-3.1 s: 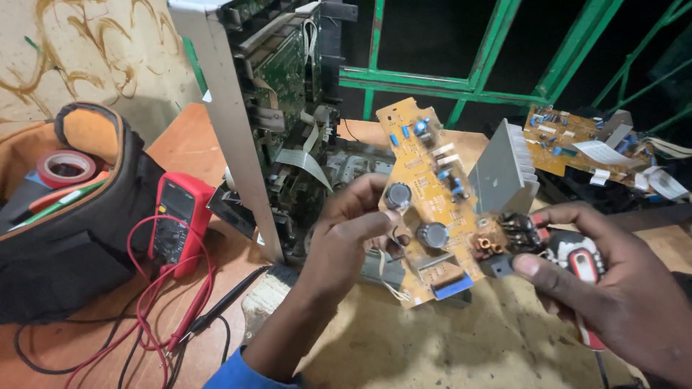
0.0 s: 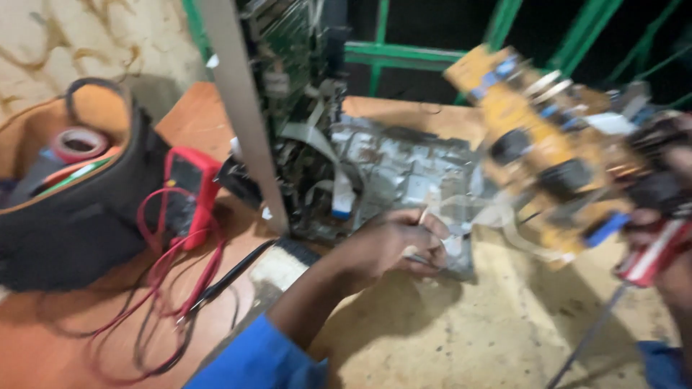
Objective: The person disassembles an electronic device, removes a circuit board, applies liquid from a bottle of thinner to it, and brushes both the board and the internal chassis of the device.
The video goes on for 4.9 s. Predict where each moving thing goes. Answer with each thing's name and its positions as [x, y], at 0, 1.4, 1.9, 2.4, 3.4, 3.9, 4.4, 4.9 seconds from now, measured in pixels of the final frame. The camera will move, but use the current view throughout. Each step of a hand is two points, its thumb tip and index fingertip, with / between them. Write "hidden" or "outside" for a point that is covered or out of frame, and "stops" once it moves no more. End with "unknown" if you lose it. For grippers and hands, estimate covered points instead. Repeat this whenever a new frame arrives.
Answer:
orange circuit board with two large black capacitors: [546, 157] [477, 227] [493, 236] [497, 251] [509, 305] [492, 318] [467, 317] [452, 326]
screwdriver with red and white handle: [638, 270] [585, 220] [522, 226] stops
open silver stereo chassis: [330, 151] [330, 151] [330, 151] [348, 149] [378, 155] [376, 157] [342, 154] [342, 154]
left hand: [440, 238]/[445, 234] [468, 269]/[450, 243] [480, 278]/[452, 233] [483, 297]/[468, 266] [475, 307]/[494, 290] [458, 305]/[474, 285] [454, 299]/[454, 293] [446, 291]/[437, 268]
right hand: [660, 158]/[629, 143] [573, 182]/[568, 167] [520, 218]/[529, 177] [553, 200]/[552, 174] [520, 255]/[561, 166] [539, 235]/[530, 167] [509, 247]/[485, 254] [495, 260]/[474, 255]

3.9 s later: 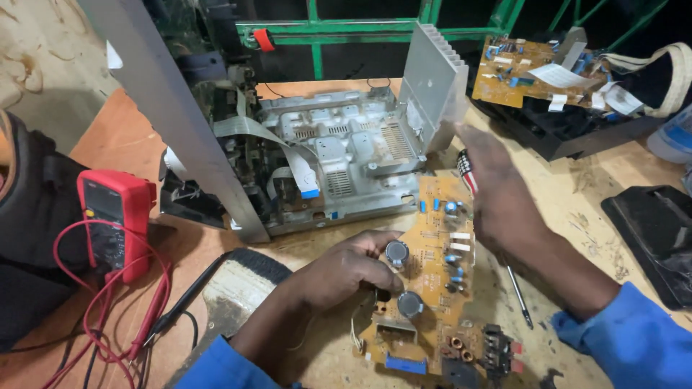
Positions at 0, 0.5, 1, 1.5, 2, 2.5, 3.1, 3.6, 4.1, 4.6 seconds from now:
orange circuit board with two large black capacitors: [432, 290] [403, 294] [393, 305] [378, 315] [368, 316] [361, 295] [371, 299] stops
wooden brush with black bristles: [238, 294] [238, 294] [238, 294] [238, 294] [238, 294] [238, 294] [213, 280] [146, 267] [167, 231] [412, 202]
open silver stereo chassis: [297, 140] [261, 139] stops
left hand: [401, 281]/[418, 257] [390, 277]/[390, 272] [374, 273]/[372, 248] [363, 285]/[362, 273] [371, 276]/[368, 265] [356, 252]/[359, 237] [260, 291]/[231, 232] [229, 251]/[196, 191] [201, 119]/[186, 159] [391, 170]/[400, 173]
right hand: [477, 195]/[458, 127] [443, 214]/[425, 224] [432, 229]/[415, 227] [429, 254]/[421, 244] [426, 292]/[414, 289] [422, 258]/[417, 255] [431, 245]/[424, 244] [430, 237]/[425, 236] [428, 246]/[412, 190] [447, 242]/[440, 173]

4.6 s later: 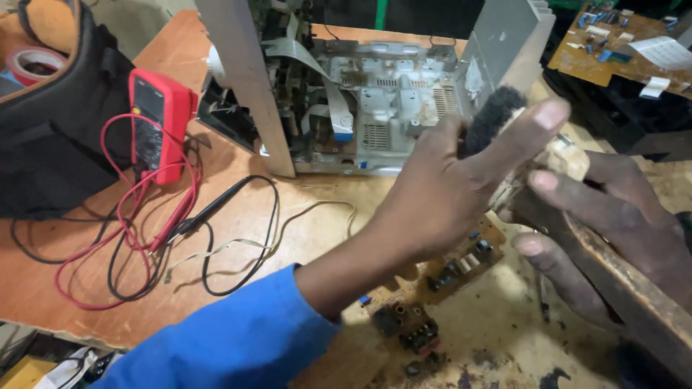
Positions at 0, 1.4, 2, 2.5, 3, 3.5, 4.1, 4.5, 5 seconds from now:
orange circuit board with two large black capacitors: [432, 281] [415, 266] [410, 273] [394, 269] [393, 272] [408, 285] [400, 287] [393, 288] [393, 288]
wooden brush with black bristles: [541, 178] [557, 253] [507, 291] [502, 265] [481, 212] [555, 249] [506, 321] [506, 325] [499, 323]
left hand: [550, 127]/[502, 148] [418, 233]/[420, 222] [402, 240]/[402, 230] [400, 238]/[397, 230] [406, 241]/[400, 231] [406, 248]/[411, 245] [393, 249]/[405, 240] [389, 252]/[392, 245] [390, 247]/[389, 242]
right hand: [536, 238]/[555, 157] [555, 233]/[552, 263] [487, 267]/[483, 255] [480, 233]/[496, 261] [472, 180]/[482, 216] [536, 218]/[532, 243] [551, 300]/[508, 296] [502, 326]/[493, 347] [499, 313]/[479, 307]

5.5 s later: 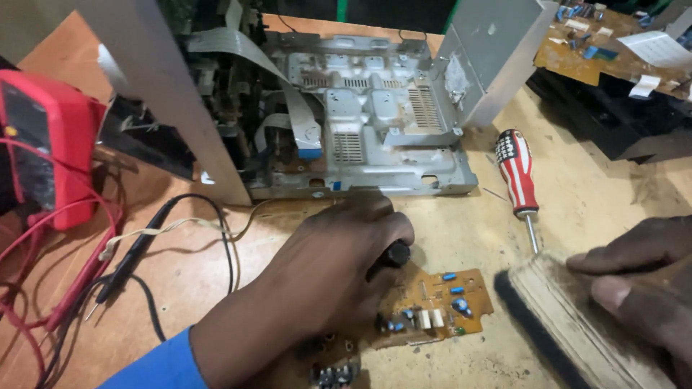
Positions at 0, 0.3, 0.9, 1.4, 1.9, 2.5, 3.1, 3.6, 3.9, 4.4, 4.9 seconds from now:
orange circuit board with two large black capacitors: [409, 313] [470, 306] [469, 314] [469, 313] [467, 311] [468, 309] [469, 306] [455, 312] [445, 313] [425, 326] [412, 312]
wooden brush with black bristles: [589, 324] [572, 296] [557, 297] [558, 295] [559, 292] [561, 288] [560, 287] [540, 274] [530, 254] [494, 268] [495, 270]
left hand: [387, 271]/[383, 257] [453, 327]/[449, 302] [444, 359]/[473, 330] [452, 362]/[459, 332] [453, 352]/[453, 325] [451, 359]/[459, 331] [455, 349]/[470, 334] [445, 364]/[424, 319] [439, 367]/[423, 304] [436, 379]/[426, 270] [419, 344]/[415, 275]
right hand: [601, 283]/[574, 270] [576, 263]/[560, 251] [544, 264]/[525, 256] [553, 265]/[538, 254] [556, 261]/[540, 251] [561, 254]/[543, 251] [558, 252]/[544, 244] [552, 238]/[540, 234] [538, 225]/[528, 220] [495, 247]/[491, 242] [526, 237]/[513, 244]

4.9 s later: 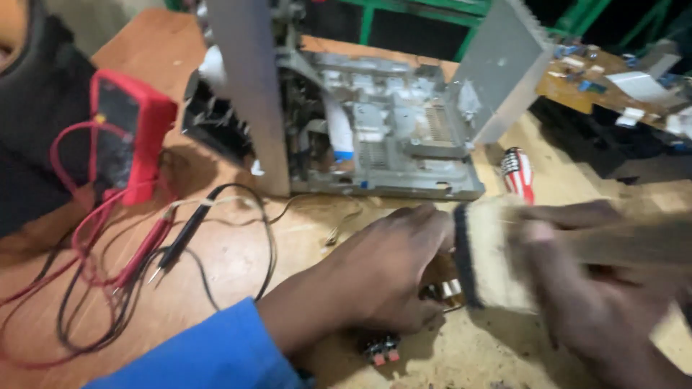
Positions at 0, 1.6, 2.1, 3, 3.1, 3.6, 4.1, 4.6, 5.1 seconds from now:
orange circuit board with two large black capacitors: [432, 290] [418, 300] [428, 296] [426, 298] [427, 297] [398, 299] [402, 293] [380, 294] [402, 280]
wooden brush with black bristles: [508, 251] [466, 238] [485, 206] [512, 241] [511, 241] [509, 294] [466, 311] [437, 269] [449, 322]
left hand: [438, 319]/[436, 256] [433, 257]/[429, 217] [412, 264]/[433, 208] [423, 286]/[431, 257] [434, 285]/[432, 252] [412, 261]/[428, 230] [420, 262]/[421, 231] [425, 236]/[421, 217] [404, 240]/[426, 198]
right hand: [536, 222]/[524, 229] [464, 214]/[468, 244] [491, 171]/[506, 214] [525, 210]/[521, 204] [526, 210]/[522, 206] [529, 259]/[517, 257] [468, 288]/[490, 340] [439, 263]/[452, 294] [467, 302]/[484, 336]

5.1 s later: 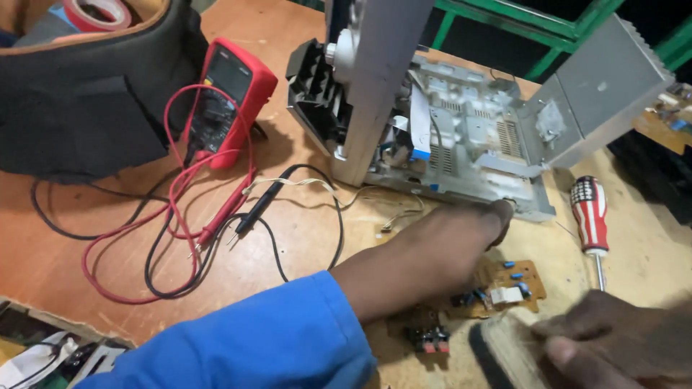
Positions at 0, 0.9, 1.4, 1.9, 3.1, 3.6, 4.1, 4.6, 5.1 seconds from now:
orange circuit board with two large black capacitors: [467, 297] [449, 308] [455, 305] [457, 307] [468, 305] [463, 298] [466, 301] [481, 294] [484, 290]
wooden brush with black bristles: [524, 351] [513, 347] [579, 343] [551, 274] [591, 267] [552, 262] [543, 289] [586, 240] [620, 236]
left hand: [477, 257]/[507, 218] [486, 255]/[498, 229] [481, 241]/[498, 232] [451, 282]/[488, 216] [441, 315]/[466, 245] [441, 312]/[462, 244] [446, 311]/[467, 247] [454, 307]/[472, 244] [454, 305]/[473, 243]
right hand: [552, 335]/[562, 374] [531, 325]/[528, 362] [590, 295]/[575, 299] [610, 303]/[586, 265] [613, 260]/[585, 259] [569, 288]/[555, 270] [590, 298]/[566, 281] [604, 269]/[586, 249] [661, 258]/[635, 246]

